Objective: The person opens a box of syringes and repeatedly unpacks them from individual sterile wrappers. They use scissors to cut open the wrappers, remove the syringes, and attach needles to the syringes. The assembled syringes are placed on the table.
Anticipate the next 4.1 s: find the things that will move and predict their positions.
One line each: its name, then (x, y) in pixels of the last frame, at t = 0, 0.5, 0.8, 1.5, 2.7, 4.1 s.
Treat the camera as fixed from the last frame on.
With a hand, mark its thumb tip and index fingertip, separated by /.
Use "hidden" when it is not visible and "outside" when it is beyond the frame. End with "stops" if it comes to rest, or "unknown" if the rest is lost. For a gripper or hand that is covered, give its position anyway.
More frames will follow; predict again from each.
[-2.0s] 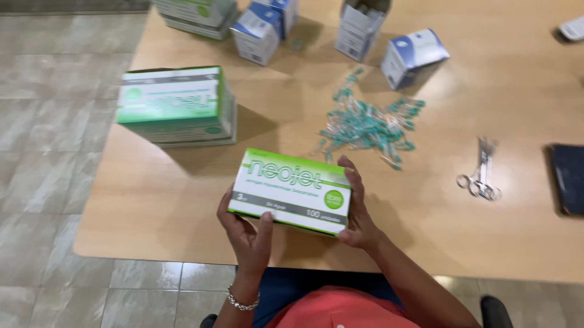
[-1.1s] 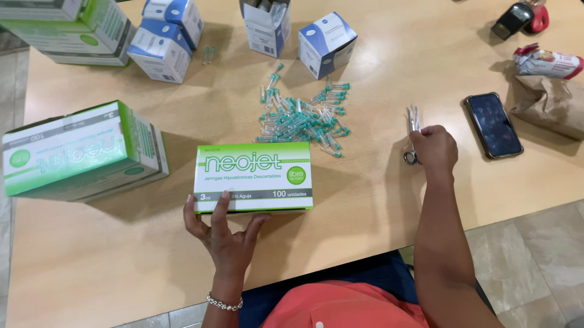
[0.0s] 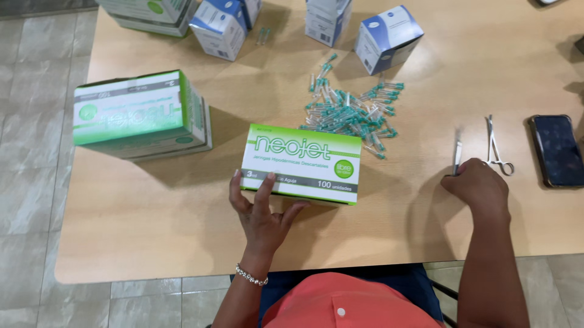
steel scissors: (456, 162) (448, 152) (350, 219) (391, 231) (380, 220) (442, 161)
left hand: (304, 201)/(272, 177) (314, 209)/(264, 185) (370, 239)/(353, 206) (310, 215)/(274, 171) (292, 201)/(262, 162) (287, 201)/(281, 199)
right hand: (450, 183)/(458, 180) (434, 172)/(434, 172) (383, 218)/(367, 209) (414, 267)/(424, 250) (374, 235)/(374, 225) (319, 207)/(293, 137)

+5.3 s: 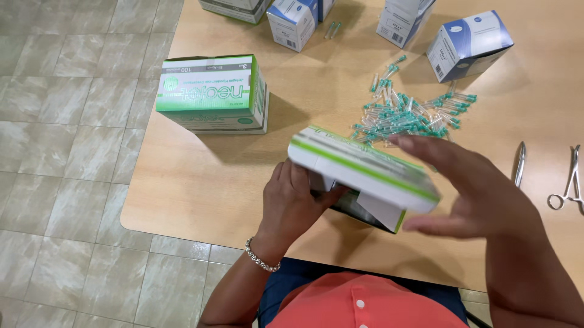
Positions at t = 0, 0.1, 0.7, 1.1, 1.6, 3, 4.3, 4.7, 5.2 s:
green and white Neojet syringe box: (358, 184) (358, 183) (356, 172) (361, 181) (357, 179) (238, 123) (239, 127) stops
stack of green and white Neojet boxes: (213, 93) (213, 93) (213, 93) (213, 93) (216, 88) (211, 19) stops
clear plastic syringe: hidden hidden hidden hidden hidden hidden (226, 97) (325, 135) (369, 143)
clear and green syringe wrapper: hidden hidden hidden hidden hidden hidden (218, 92) (326, 122) (367, 132)
left hand: (344, 185)/(304, 164) (341, 185)/(305, 158) (258, 137)/(266, 122) (280, 167)/(284, 153) (226, 114)/(207, 75) (240, 180)/(216, 151) (221, 116)/(217, 122) (317, 137)/(311, 138) (356, 147)/(355, 140)
right hand: (409, 228)/(405, 141) (407, 217)/(405, 183) (410, 88)/(396, 82) (401, 106)/(394, 97) (378, 191)/(396, 151) (302, 47)/(292, 35) (408, 171)/(401, 166) (389, 168)/(386, 159) (371, 155)/(364, 157)

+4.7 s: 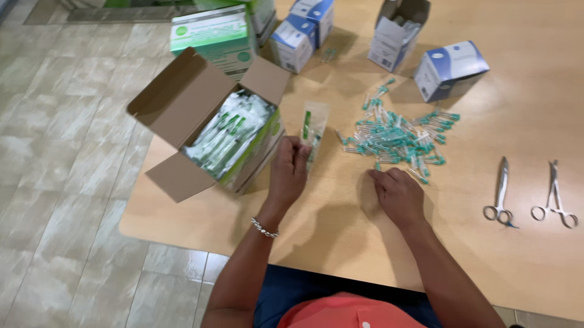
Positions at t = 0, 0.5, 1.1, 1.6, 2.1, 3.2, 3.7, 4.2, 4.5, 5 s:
clear plastic syringe: (314, 146) (356, 156) (349, 175) (347, 170) (359, 161) (342, 156) (364, 167) (394, 153) (383, 159) (380, 162)
clear and green syringe wrapper: (313, 132) (353, 145) (350, 174) (348, 170) (344, 163) (479, 135) stops
capped needle with teal hub: (373, 176) (373, 176) (373, 176) (373, 176) (373, 176) (373, 176) (374, 173) (375, 170) (358, 151) (358, 157)
left hand: (306, 148)/(301, 149) (345, 159)/(343, 153) (341, 173)/(340, 175) (343, 170)/(330, 177) (320, 146)/(335, 148) (330, 154)/(330, 152) (362, 169)/(359, 166) (373, 175)/(370, 170) (350, 156)/(356, 153) (354, 158)/(360, 155)
right hand: (376, 180)/(374, 171) (358, 167)/(353, 169) (360, 174)/(357, 167) (355, 170)/(353, 165) (362, 168)/(364, 160) (478, 154)/(491, 152) (371, 169)/(363, 161) (393, 153)/(387, 148) (379, 160)/(377, 150) (377, 161)/(374, 153)

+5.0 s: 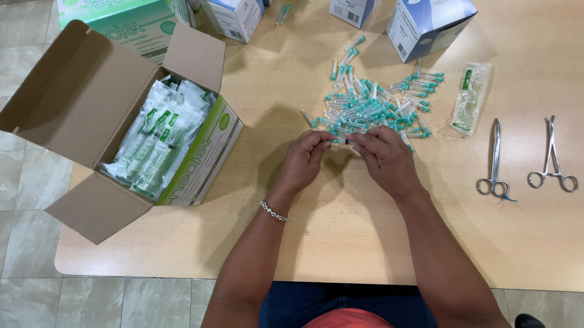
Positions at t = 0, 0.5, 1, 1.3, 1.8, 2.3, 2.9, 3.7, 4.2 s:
clear plastic syringe: (359, 143) (356, 147) (360, 154) (316, 154) (298, 164) stops
capped needle with teal hub: (332, 140) (332, 147) (333, 150) (293, 137) (279, 136) stops
clear plastic syringe: hidden hidden hidden hidden hidden (163, 112) (332, 151) (343, 152) (338, 148)
clear and green syringe wrapper: hidden hidden hidden hidden hidden (163, 105) (326, 149) (339, 152) (335, 150)
left hand: (328, 142)/(335, 138) (335, 148)/(336, 143) (334, 151)/(332, 151) (294, 138)/(297, 133) (183, 143)/(166, 131) (173, 118)/(152, 114) (334, 145)/(329, 140) (326, 152)/(324, 154) (323, 156)/(314, 159)
right hand: (356, 143)/(351, 134) (354, 149)/(355, 141) (352, 154)/(350, 149) (323, 168)/(320, 159) (323, 171)/(317, 164) (326, 168)/(321, 163) (347, 161)/(344, 147) (355, 156)/(351, 148) (348, 151)/(346, 144)

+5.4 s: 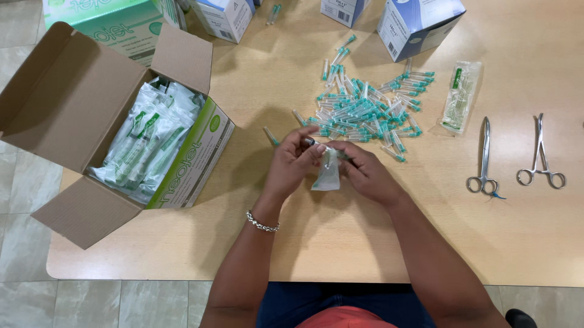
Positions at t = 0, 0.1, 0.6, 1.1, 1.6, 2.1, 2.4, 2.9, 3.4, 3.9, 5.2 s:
clear plastic syringe: (321, 147) (321, 145) (259, 139) (268, 139) (269, 145) (264, 141) (270, 131) (306, 145) (306, 145) (307, 151) (308, 161)
clear and green syringe wrapper: (328, 170) (326, 168) (332, 119) (333, 117) (467, 93) (467, 85) stops
capped needle with teal hub: hidden hidden (299, 119) (299, 119) (299, 119) (304, 113) (307, 109) (332, 130) (329, 133) (328, 139) (295, 134)
left hand: (322, 146)/(317, 128) (319, 144)/(320, 137) (253, 126)/(248, 127) (278, 127)/(268, 122) (266, 134)/(253, 127) (270, 142)/(261, 138) (273, 129)/(276, 124) (319, 146)/(317, 137) (319, 145)/(318, 137) (323, 146)/(317, 142) (155, 140)/(139, 139)
right hand: (339, 160)/(325, 144) (336, 159)/(330, 136) (359, 139)/(350, 134) (356, 137)/(348, 130) (454, 113)/(490, 107) (302, 119)/(310, 113) (298, 106)/(301, 102) (339, 127)/(344, 124) (327, 132)/(331, 133) (327, 132)/(331, 133) (306, 152)/(306, 145)

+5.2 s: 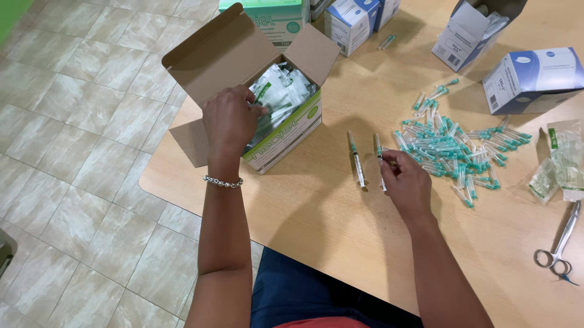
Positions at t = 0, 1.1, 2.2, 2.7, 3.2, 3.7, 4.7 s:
steel scissors: (563, 239) (569, 240) (422, 178) (416, 174) (508, 181) (526, 193) (526, 189)
clear plastic syringe: (382, 171) hidden (377, 149) stops
capped needle with teal hub: (378, 145) (362, 128) stops
syringe in clear and green wrapper: (265, 96) (397, 164) (383, 141) (381, 144) (363, 123) (392, 134) (429, 171)
left hand: (263, 109)/(252, 104) (396, 171)/(400, 167) (378, 152)/(376, 148) (380, 153)/(379, 145) (359, 140)/(363, 129) (380, 157)/(380, 153) (394, 178)/(393, 172)
right hand: (380, 165)/(382, 159) (550, 252)/(564, 253) (411, 207)/(415, 196) (407, 207)/(416, 205) (486, 202)/(504, 188) (503, 217)/(539, 222) (431, 173)/(437, 177)

